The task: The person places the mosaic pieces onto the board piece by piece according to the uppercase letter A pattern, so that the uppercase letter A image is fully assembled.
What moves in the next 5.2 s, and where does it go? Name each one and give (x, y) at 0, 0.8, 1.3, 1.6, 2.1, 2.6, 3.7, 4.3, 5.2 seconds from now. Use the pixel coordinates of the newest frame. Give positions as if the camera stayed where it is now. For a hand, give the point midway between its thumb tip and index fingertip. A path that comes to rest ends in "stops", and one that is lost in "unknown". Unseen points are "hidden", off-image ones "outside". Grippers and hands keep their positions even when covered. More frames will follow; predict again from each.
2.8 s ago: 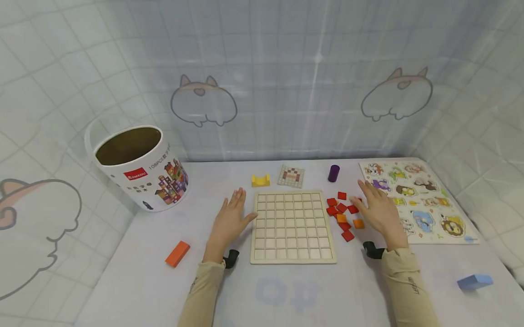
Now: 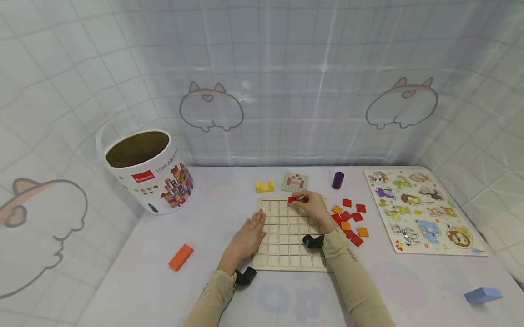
red square mosaic tile: (347, 203) (347, 203) (347, 203) (347, 203) (347, 203) (347, 202) (335, 197) (321, 193) (285, 205)
right hand: (286, 201) (285, 204) (288, 200) (318, 191) (345, 198) (343, 202) (330, 198) (314, 193) (277, 206)

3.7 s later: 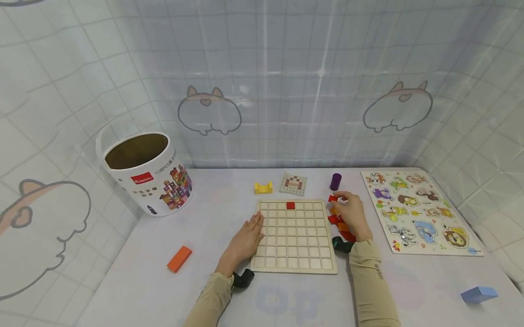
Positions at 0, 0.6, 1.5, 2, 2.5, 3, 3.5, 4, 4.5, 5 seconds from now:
red square mosaic tile: (332, 198) (318, 194) (283, 206) (281, 212) stops
right hand: (327, 199) (312, 194) (275, 207) (273, 214) (277, 210) (297, 200) (330, 194) (356, 201) (354, 209) (349, 208)

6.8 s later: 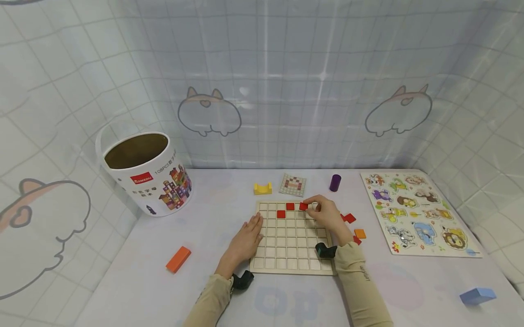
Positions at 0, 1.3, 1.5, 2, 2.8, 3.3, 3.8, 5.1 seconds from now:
orange square mosaic tile: (334, 211) (334, 211) (334, 211) (334, 211) (334, 211) (332, 205) (311, 205) (281, 232)
right hand: (299, 208) (296, 216) (300, 211) (331, 205) (330, 211) (326, 206) (306, 206) (273, 235)

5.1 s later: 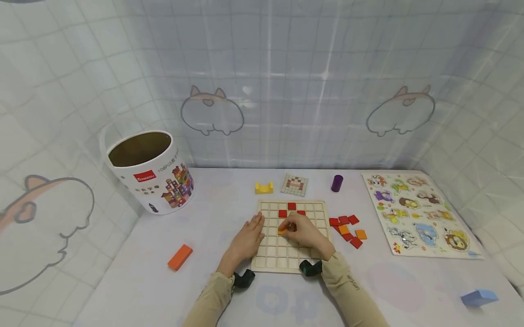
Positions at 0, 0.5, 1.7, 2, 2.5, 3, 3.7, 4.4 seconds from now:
orange square mosaic tile: (344, 230) (344, 230) (343, 229) (343, 227) (325, 216) (309, 220) (293, 230) (292, 231)
right hand: (274, 234) (288, 221) (340, 232) (339, 230) (319, 219) (303, 224) (287, 233) (285, 233)

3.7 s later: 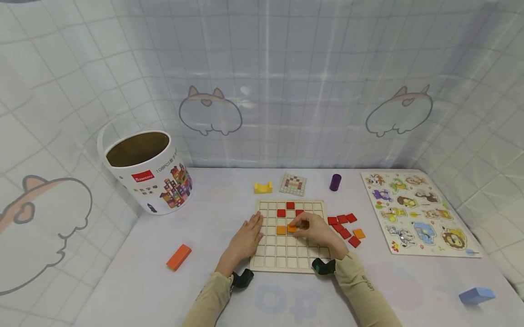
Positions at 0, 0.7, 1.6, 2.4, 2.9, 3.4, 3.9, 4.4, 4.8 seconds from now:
orange square mosaic tile: (359, 233) (359, 233) hidden (358, 232) (353, 228) (343, 216) (317, 213) (301, 224) (301, 228)
right hand: (286, 233) (284, 232) (325, 213) (351, 235) (345, 231) (337, 218) (311, 215) (294, 226) (292, 232)

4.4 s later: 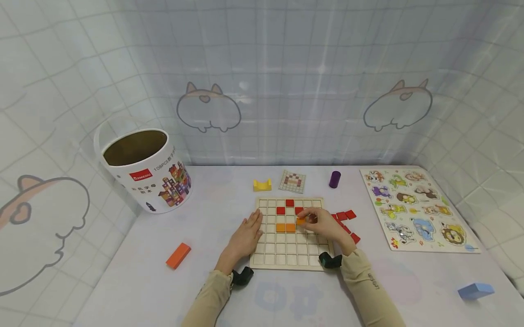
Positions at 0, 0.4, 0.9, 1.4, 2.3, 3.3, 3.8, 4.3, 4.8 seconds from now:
red square mosaic tile: (332, 217) (332, 217) (332, 217) (332, 217) (332, 218) (330, 212) (316, 209) (310, 214) (309, 219)
right hand: (294, 224) (293, 230) (293, 230) (293, 228) (328, 216) (327, 213) (312, 211) (305, 216) (304, 220)

